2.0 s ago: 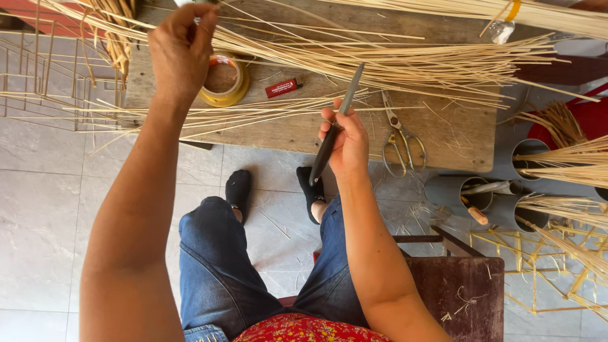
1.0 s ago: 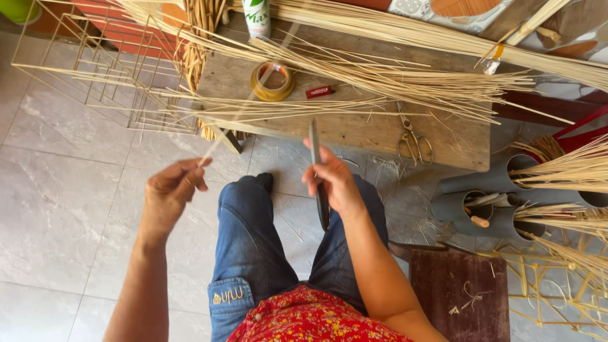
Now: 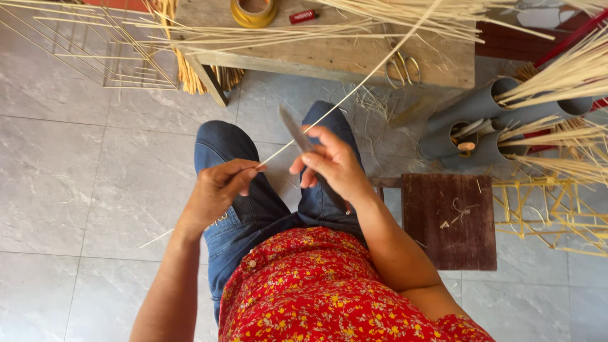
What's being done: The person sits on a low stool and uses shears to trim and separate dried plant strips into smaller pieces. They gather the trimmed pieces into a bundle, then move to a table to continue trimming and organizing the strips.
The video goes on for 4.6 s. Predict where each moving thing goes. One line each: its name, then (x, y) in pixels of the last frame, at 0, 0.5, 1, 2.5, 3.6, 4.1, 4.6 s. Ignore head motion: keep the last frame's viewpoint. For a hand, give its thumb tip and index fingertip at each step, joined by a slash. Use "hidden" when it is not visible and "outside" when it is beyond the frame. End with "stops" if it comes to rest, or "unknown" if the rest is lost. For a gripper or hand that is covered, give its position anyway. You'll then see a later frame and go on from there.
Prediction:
black-handled knife: (312, 157) (344, 155) (386, 150) (376, 166) (320, 191) (378, 166) (437, 162)
long thin dried plant strip: (290, 143) (269, 173) (261, 180) (286, 188) (299, 169) (283, 174) (241, 179)
left hand: (254, 173)/(262, 168) (232, 198)/(239, 189) (233, 197)/(238, 190) (253, 205)/(262, 207) (277, 185)/(281, 178) (254, 190)/(256, 185) (230, 189)/(233, 183)
right hand: (308, 155)/(302, 132) (339, 151)/(336, 126) (385, 143)/(383, 121) (377, 152)/(369, 141) (318, 186)/(315, 155) (380, 150)/(378, 131) (442, 142)/(446, 124)

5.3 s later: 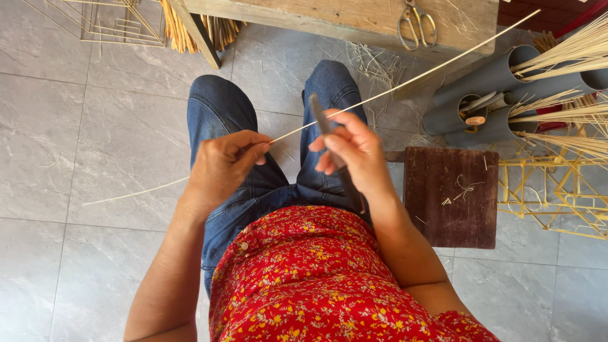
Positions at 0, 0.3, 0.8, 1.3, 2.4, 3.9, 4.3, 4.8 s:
black-handled knife: (336, 154) (397, 131) (343, 158) (317, 160) (337, 148) (335, 161) (348, 161) (340, 163)
long thin dried plant strip: (312, 123) (294, 132) (311, 121) (310, 126) (332, 110) (347, 114) (357, 114) (351, 121)
left hand: (266, 147)/(268, 140) (247, 150)/(249, 145) (276, 140)/(281, 133) (277, 144)/(282, 138) (272, 146)/(276, 144) (286, 141)/(288, 132) (292, 149)/(294, 134) (301, 133)/(298, 124)
right hand: (330, 139)/(325, 116) (403, 114)/(406, 91) (345, 143)/(342, 110) (314, 144)/(305, 123) (330, 135)/(324, 107) (330, 160)/(319, 123) (346, 151)/(329, 117) (342, 152)/(321, 119)

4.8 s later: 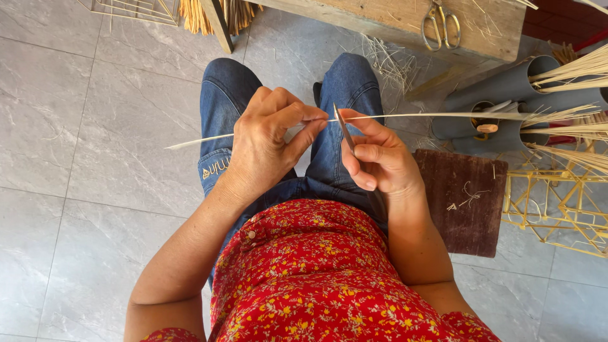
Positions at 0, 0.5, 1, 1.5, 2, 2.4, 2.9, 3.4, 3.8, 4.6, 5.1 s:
black-handled knife: (357, 160) (351, 159) (353, 166) (349, 165) (370, 139) (369, 143) (364, 180) (390, 151) (345, 155) (418, 132) (439, 133)
long thin dried plant strip: (375, 117) (359, 119) (373, 100) (375, 131) (422, 99) (304, 86) (215, 41) (268, 92) (303, 126) (265, 152) (244, 146)
left hand: (323, 125)/(321, 116) (314, 125)/(313, 119) (314, 128)/(309, 120) (315, 127)/(310, 121) (338, 158)/(338, 150) (333, 122)/(332, 90) (188, 33)/(188, 4) unknown
right hand: (360, 148)/(342, 113) (354, 150)/(334, 116) (351, 146)/(332, 111) (344, 144)/(328, 109) (376, 107)/(365, 71) (381, 117)/(361, 82) (359, 167)/(335, 149) (390, 134)/(382, 91) (334, 137)/(329, 101) (419, 103)/(416, 80) (443, 105)/(451, 68)

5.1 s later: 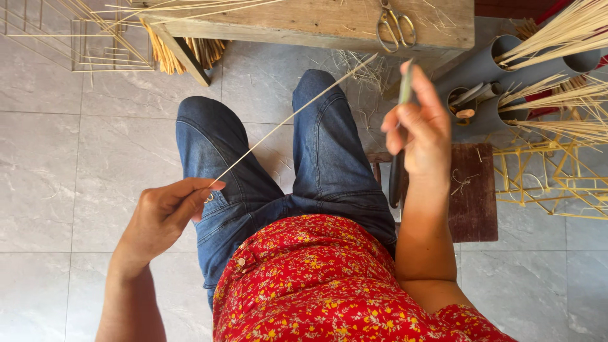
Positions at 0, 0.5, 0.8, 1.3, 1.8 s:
black-handled knife: (400, 133) (349, 150) (386, 135) (321, 173) (321, 159)
long thin dried plant strip: (219, 179) (236, 179) (225, 184) (244, 164) (251, 166)
left hand: (209, 193)/(219, 184) (222, 195)/(232, 187) (213, 199)/(224, 187) (236, 174)/(248, 162) (231, 182)/(244, 174)
right hand: (397, 107)/(399, 71) (337, 130)/(334, 103) (381, 108)/(379, 87) (311, 164)/(298, 125) (307, 148)/(298, 123)

